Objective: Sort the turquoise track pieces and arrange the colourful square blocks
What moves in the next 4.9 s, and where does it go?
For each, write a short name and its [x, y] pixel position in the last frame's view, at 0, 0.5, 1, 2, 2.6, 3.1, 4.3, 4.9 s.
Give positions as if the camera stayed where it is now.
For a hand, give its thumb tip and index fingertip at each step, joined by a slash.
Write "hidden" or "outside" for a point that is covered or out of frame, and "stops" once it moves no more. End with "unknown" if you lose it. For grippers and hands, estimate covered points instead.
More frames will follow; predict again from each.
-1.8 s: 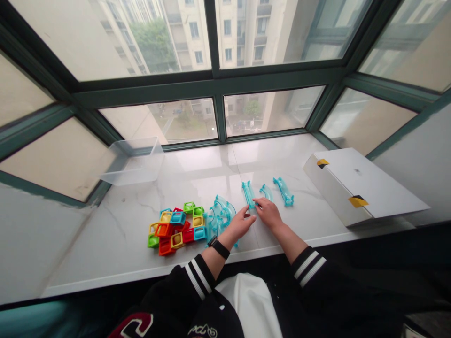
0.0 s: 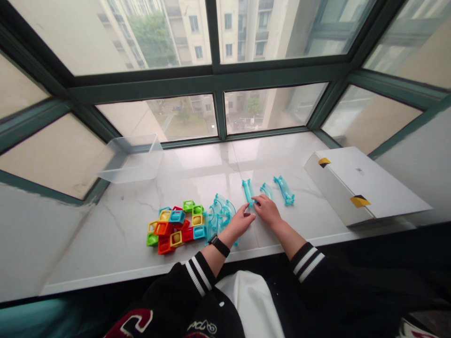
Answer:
straight turquoise track piece: [211, 224] [211, 224] [211, 224] [211, 224] [213, 229] [208, 223] [204, 218] [229, 220]
left hand: [256, 214]/[249, 204] [258, 216]/[251, 205] [254, 219]/[250, 207] [210, 244]/[207, 242] [213, 245]/[212, 245] [214, 242]/[212, 244] [209, 235]/[205, 237] [225, 237]/[220, 237]
right hand: [256, 204]/[251, 199] [257, 205]/[252, 200] [257, 205]/[252, 200] [240, 235]/[236, 226] [241, 235]/[237, 224] [241, 235]/[237, 224] [242, 235]/[237, 223] [233, 243]/[228, 229]

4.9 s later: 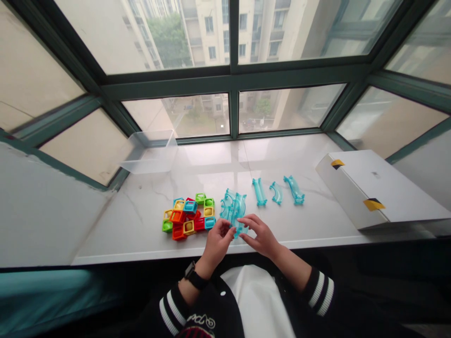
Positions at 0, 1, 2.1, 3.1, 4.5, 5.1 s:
straight turquoise track piece: [240, 211] [250, 202] [260, 186] [259, 189] stops
left hand: [235, 227]/[230, 228] [247, 219]/[244, 223] [262, 206]/[262, 198] stops
right hand: [242, 234]/[238, 220] [254, 223]/[249, 217] [269, 199]/[263, 195] stops

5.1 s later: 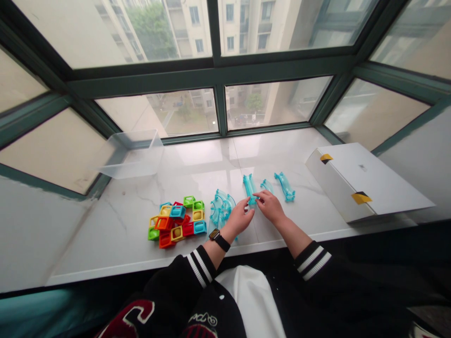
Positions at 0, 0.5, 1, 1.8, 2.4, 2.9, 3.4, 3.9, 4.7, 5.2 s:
curved turquoise track piece: [230, 202] [230, 202] [230, 202] [230, 202] [230, 202] [231, 214] [229, 222] [232, 221] [254, 213] [271, 193]
left hand: [254, 210]/[251, 197] [253, 210]/[250, 197] [254, 210]/[250, 196] [201, 232]/[202, 230] [222, 245]/[227, 237] [223, 244]/[229, 236] [221, 223]/[217, 210] [223, 223]/[220, 209] [246, 214]/[241, 200] [271, 220]/[268, 204]
right hand: [257, 199]/[252, 195] [258, 200]/[253, 193] [259, 202]/[256, 191] [250, 221]/[245, 216] [238, 221]/[232, 216] [245, 222]/[239, 215] [245, 233]/[239, 229] [246, 232]/[241, 230] [261, 231]/[257, 229] [279, 212]/[277, 210]

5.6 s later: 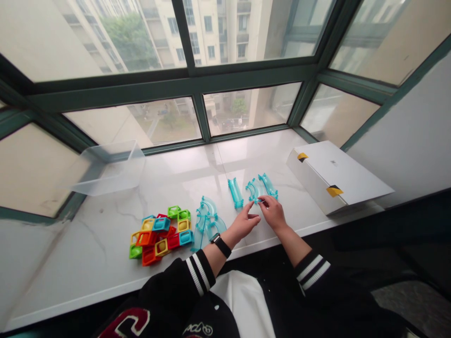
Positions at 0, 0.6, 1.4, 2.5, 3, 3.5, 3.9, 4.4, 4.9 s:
left hand: [262, 218]/[254, 201] [262, 218]/[252, 200] [258, 220]/[253, 199] [256, 223]/[257, 207] [244, 232]/[247, 221] [191, 241]/[192, 231] [201, 249]/[203, 239] [208, 250]/[213, 240] [214, 248]/[218, 240]
right hand: [260, 202]/[258, 200] [258, 201]/[254, 198] [258, 202]/[254, 199] [259, 202]/[254, 198] [262, 209]/[258, 203] [237, 231]/[231, 228] [229, 244]/[223, 240] [231, 246]/[227, 243] [232, 246]/[228, 244]

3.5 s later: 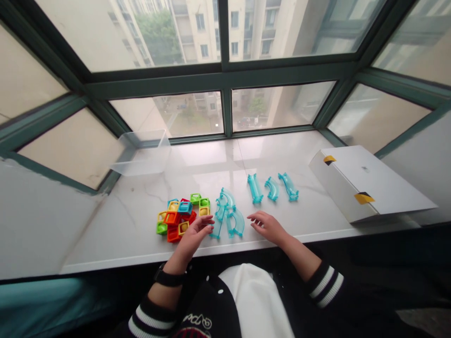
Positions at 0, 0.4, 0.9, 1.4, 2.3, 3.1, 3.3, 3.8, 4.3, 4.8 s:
curved turquoise track piece: [237, 223] [237, 223] [238, 223] [239, 223] [242, 226] [239, 217] [237, 217] [237, 214] [239, 213] [250, 204]
left hand: [212, 226]/[212, 218] [220, 234]/[221, 227] [226, 236]/[231, 229] [232, 235]/[236, 229] [230, 234]/[234, 226] [234, 231]/[235, 225] [237, 231]/[237, 227] [235, 227]/[236, 225] [238, 225]/[238, 222] [247, 214]/[247, 212]
right hand: [254, 224]/[248, 220] [244, 235]/[239, 231] [246, 237]/[242, 234] [247, 237]/[244, 235] [252, 234]/[256, 236] [247, 231]/[246, 228] [243, 233]/[242, 229] [244, 235]/[240, 228] [248, 231]/[244, 228] [258, 224]/[254, 223]

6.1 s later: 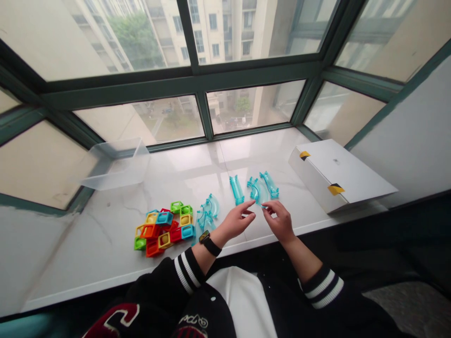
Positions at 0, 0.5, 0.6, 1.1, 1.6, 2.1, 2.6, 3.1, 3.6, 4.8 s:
left hand: [255, 215]/[257, 201] [260, 208]/[254, 190] [260, 207]/[253, 190] stops
right hand: [266, 209]/[262, 206] [262, 197]/[259, 194] [261, 196]/[258, 193] [260, 196]/[257, 193] [260, 196]/[256, 193] [259, 197]/[256, 193] [259, 197]/[255, 193] [261, 198]/[257, 190] [261, 199]/[261, 188] [221, 245]/[211, 232]

